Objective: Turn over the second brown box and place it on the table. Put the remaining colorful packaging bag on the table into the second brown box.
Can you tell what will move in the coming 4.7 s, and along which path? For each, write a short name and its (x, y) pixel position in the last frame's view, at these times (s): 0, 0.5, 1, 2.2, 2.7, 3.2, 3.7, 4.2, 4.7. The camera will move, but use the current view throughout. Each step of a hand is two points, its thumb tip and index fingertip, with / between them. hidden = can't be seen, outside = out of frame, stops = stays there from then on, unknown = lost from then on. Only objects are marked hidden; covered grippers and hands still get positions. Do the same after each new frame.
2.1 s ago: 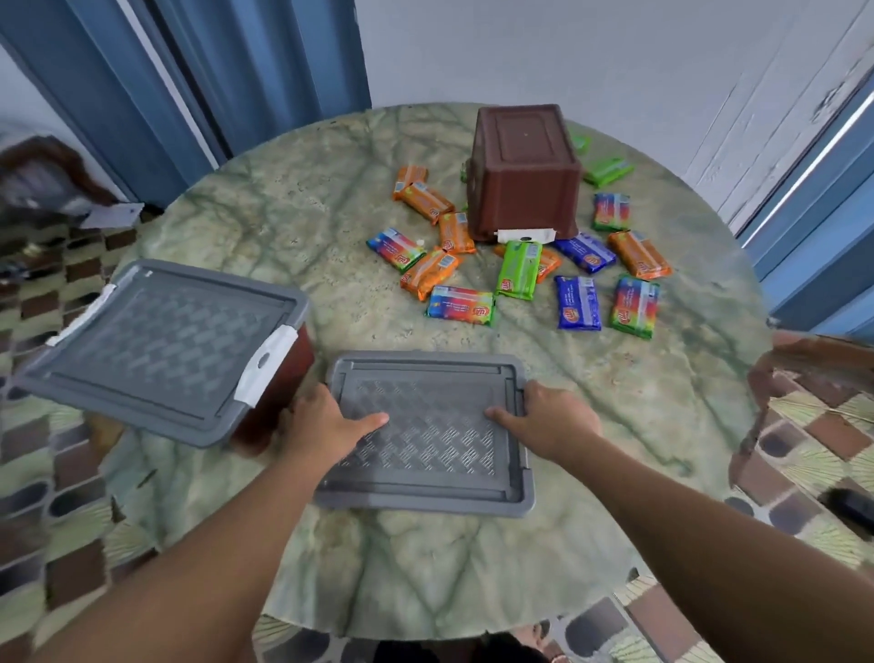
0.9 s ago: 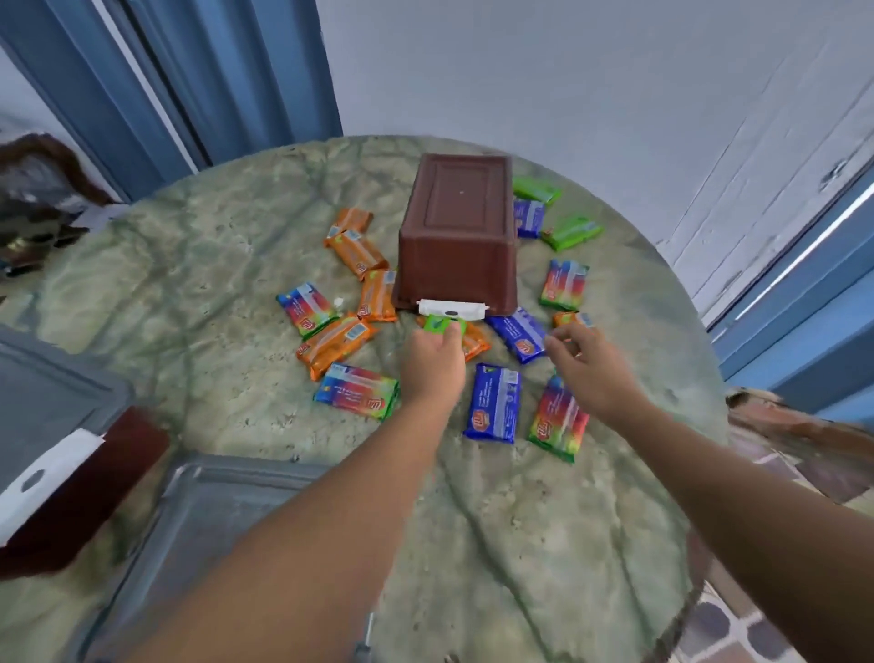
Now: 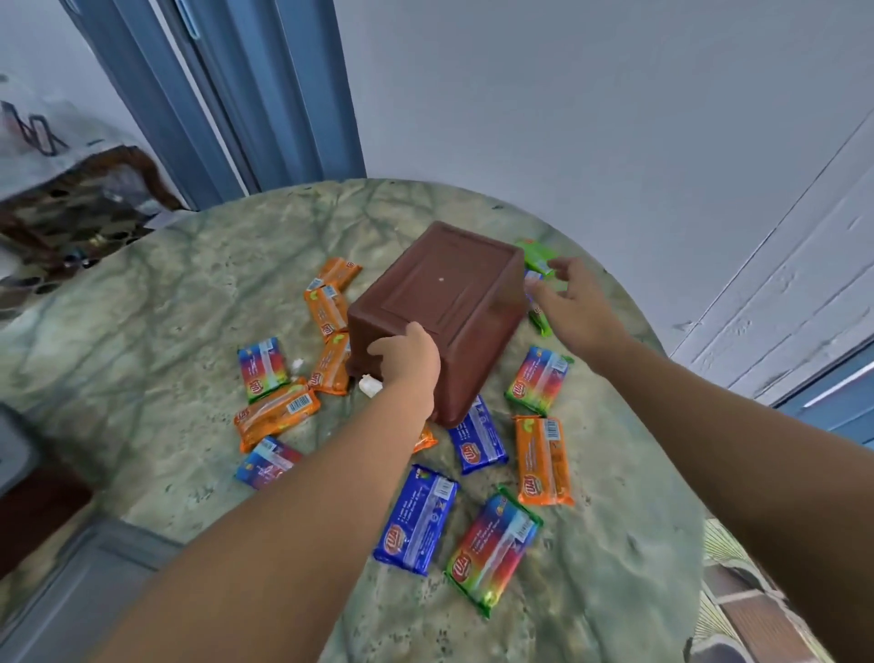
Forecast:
brown plastic box without lid: (440, 314) (490, 335) (501, 360) outside (459, 649) (441, 593) (454, 662) outside outside
blue packet: (417, 518) (417, 518) (417, 518) (417, 518) (417, 518) (417, 518) (417, 518) (417, 518) (419, 440)
rainbow packet: (493, 550) (493, 550) (493, 550) (493, 550) (493, 550) (493, 550) (493, 550) (493, 550) (450, 456)
left hand: (409, 328)/(392, 345) (422, 342)/(405, 326) (408, 397)/(410, 361) outside (295, 554)/(287, 544) (293, 506)/(281, 503) (303, 551)/(278, 548) (389, 442)/(369, 457) (404, 454)/(389, 427)
right hand: (527, 275)/(545, 264) (561, 265)/(555, 297) (702, 355)/(659, 388) (644, 572)/(623, 598) (597, 490)/(573, 514) (576, 453)/(552, 476) (596, 497)/(562, 508) (496, 425)/(506, 423) (465, 469)/(449, 433)

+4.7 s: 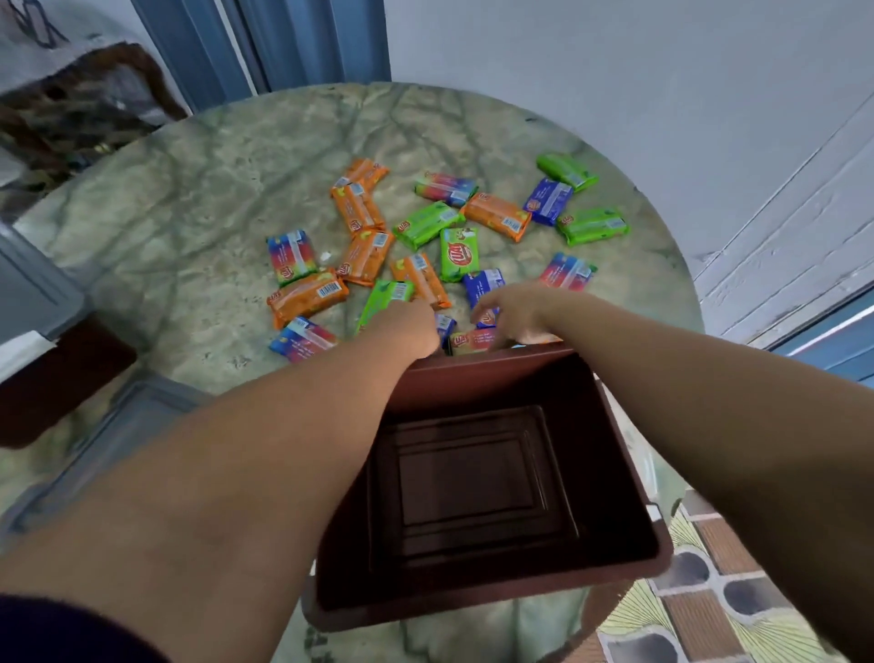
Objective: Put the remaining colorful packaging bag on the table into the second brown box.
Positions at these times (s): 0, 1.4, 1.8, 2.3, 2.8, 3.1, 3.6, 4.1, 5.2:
blue packet: (444, 328) (421, 422) (446, 465) (451, 448) (450, 446) (450, 447) (445, 445) stops
rainbow packet: (474, 340) (506, 464) (495, 470) (483, 460) (480, 455) (480, 453) (479, 451) (486, 447) (489, 440)
left hand: (430, 338)/(415, 316) (422, 455)/(395, 384) (430, 484)/(431, 424) (440, 459)/(441, 426) (437, 446)/(437, 407) (440, 446)/(442, 406) (433, 453)/(433, 429) (435, 450)/(429, 431) (440, 446)/(436, 425)
right hand: (488, 350)/(474, 321) (487, 455)/(495, 382) (495, 472)/(480, 410) (487, 473)/(478, 409) (487, 477)/(478, 409) (485, 475)/(477, 408) (486, 476)/(479, 412) (489, 475)/(486, 412) (493, 432)/(481, 405)

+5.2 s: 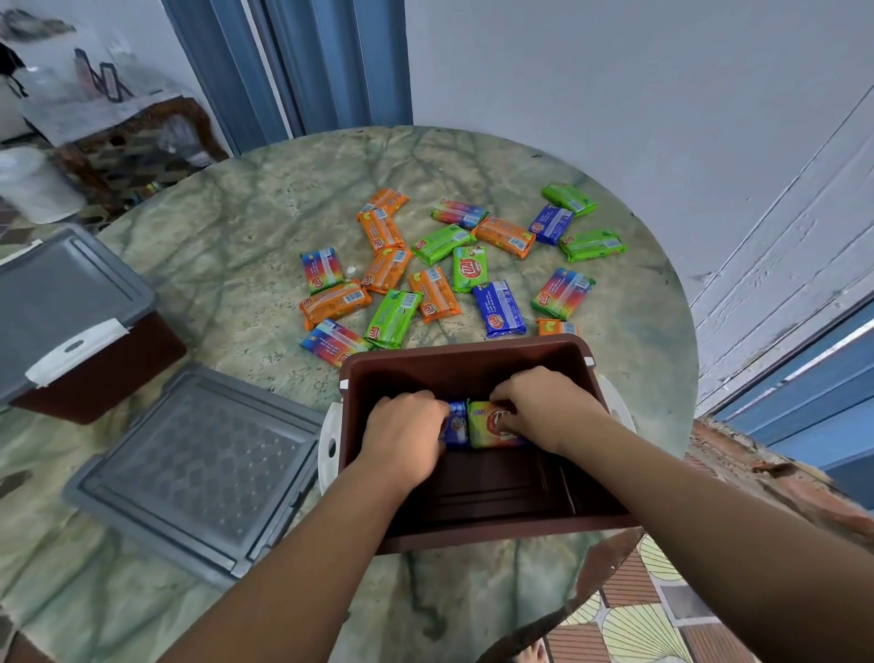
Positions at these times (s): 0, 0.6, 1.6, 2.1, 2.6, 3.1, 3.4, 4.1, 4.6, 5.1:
blue packet: (453, 424) (456, 422) (472, 407) stops
rainbow packet: (493, 424) (486, 422) (535, 411) stops
blue packet: (498, 309) (498, 309) (498, 309) (498, 309) (509, 319) (509, 314) (509, 279) (487, 433) (491, 457) (493, 463)
orange packet: (556, 327) (556, 327) (556, 327) (556, 327) (550, 332) (545, 288) (555, 252) (532, 425) (533, 459) (533, 463)
left hand: (449, 427)/(446, 409) (463, 427)/(455, 414) (496, 359)/(474, 347) (496, 298)/(482, 306) (474, 319)/(520, 286) (490, 332)/(502, 289) (505, 313)/(491, 270) (477, 471)/(472, 400) (475, 484)/(490, 418) (484, 489)/(497, 427)
right hand: (496, 416)/(486, 394) (476, 414)/(482, 392) (544, 375)/(548, 342) (539, 303)/(557, 315) (520, 356)/(569, 316) (529, 321)/(573, 288) (531, 279)/(572, 252) (531, 462)/(534, 397) (529, 486)/(526, 416) (527, 491)/(524, 415)

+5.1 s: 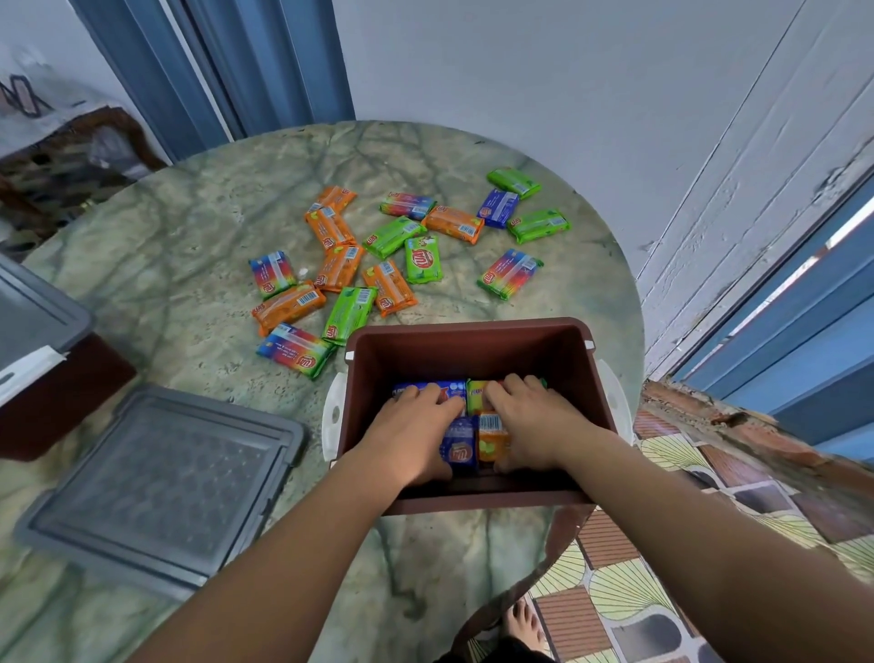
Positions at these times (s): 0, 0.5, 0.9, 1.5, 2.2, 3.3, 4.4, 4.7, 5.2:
blue packet: (457, 444) (457, 439) (456, 428) (456, 443) (450, 424) (455, 447) stops
left hand: (451, 470)/(458, 409) (454, 456)/(446, 441) (448, 415)/(461, 401) (461, 460)/(459, 413) (448, 390)/(446, 360) (468, 470)/(457, 416) (456, 474)/(449, 417) stops
right hand: (492, 467)/(484, 394) (496, 471)/(486, 395) (494, 470)/(485, 398) (494, 471)/(485, 399) (496, 472)/(485, 392) (496, 471)/(483, 399) (487, 428)/(495, 420) (494, 418)/(480, 405) (494, 490)/(484, 429)

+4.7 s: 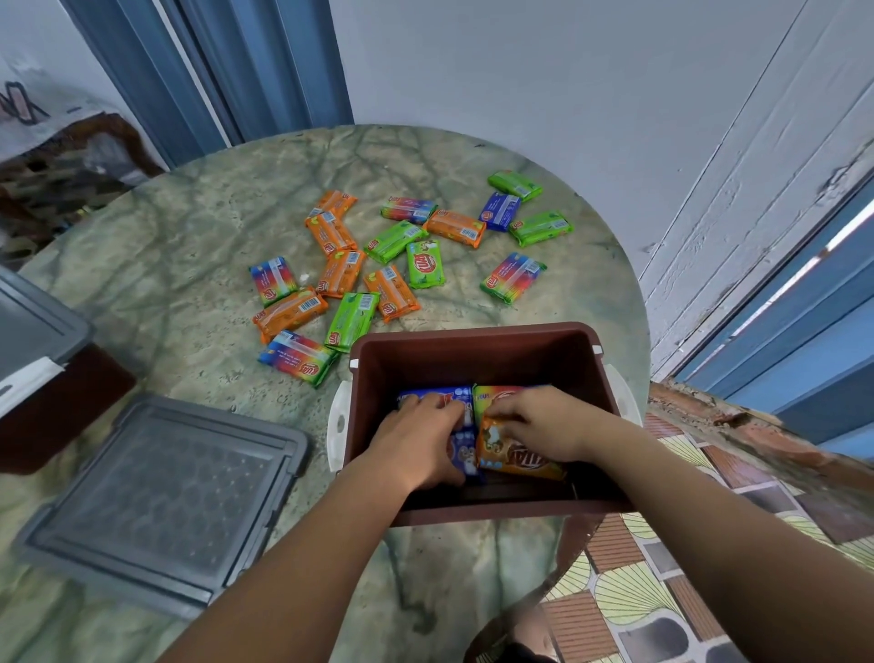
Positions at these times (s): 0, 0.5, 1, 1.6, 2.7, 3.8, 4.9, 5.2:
blue packet: (462, 452) (462, 453) (462, 453) (463, 456) (461, 455) (396, 459) stops
orange packet: (516, 452) (499, 456) (498, 453) (502, 454) (504, 453) (467, 419) stops
rainbow packet: (299, 357) (299, 357) (299, 357) (299, 357) (299, 357) (299, 357) (318, 350) (325, 353)
left hand: (465, 482)/(457, 426) (464, 481)/(456, 427) (465, 479)/(458, 425) (460, 486)/(456, 428) (458, 485)/(458, 428) (371, 360)/(341, 355) (306, 351)/(313, 344) (306, 366)/(320, 337)
right hand: (502, 425)/(487, 411) (503, 498)/(491, 436) (507, 489)/(491, 422) (512, 495)/(499, 427) (510, 480)/(492, 418) (427, 346)/(413, 323) (376, 321)/(365, 308) (395, 319)/(339, 309)

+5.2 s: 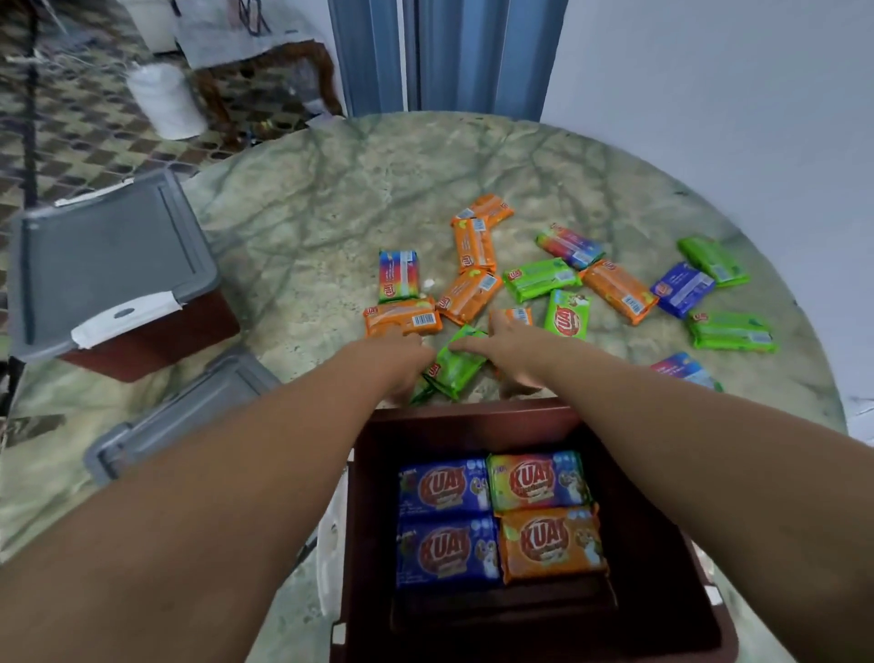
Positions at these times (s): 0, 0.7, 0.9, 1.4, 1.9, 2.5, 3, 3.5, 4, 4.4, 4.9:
rainbow packet: (421, 387) (417, 369) (417, 328) (476, 380) (491, 495) (480, 499) (487, 500) (478, 495) (476, 493) (453, 496) (477, 497)
green packet: (457, 362) (453, 354) (464, 332) (534, 364) (538, 497) (522, 494) stops
left hand: (396, 390)/(422, 361) (419, 405)/(421, 353) (427, 369)/(412, 324) (489, 413)/(459, 359) (491, 529)/(483, 456) (476, 514)/(474, 463) (482, 498)/(477, 474) (457, 477)/(480, 445) (473, 512)/(470, 457) (443, 460)/(452, 436) (448, 493)/(458, 457)
right hand: (510, 377)/(453, 340) (466, 391)/(461, 325) (463, 372)/(473, 306) (512, 400)/(542, 333) (536, 528)/(525, 451) (527, 527)/(511, 448) stops

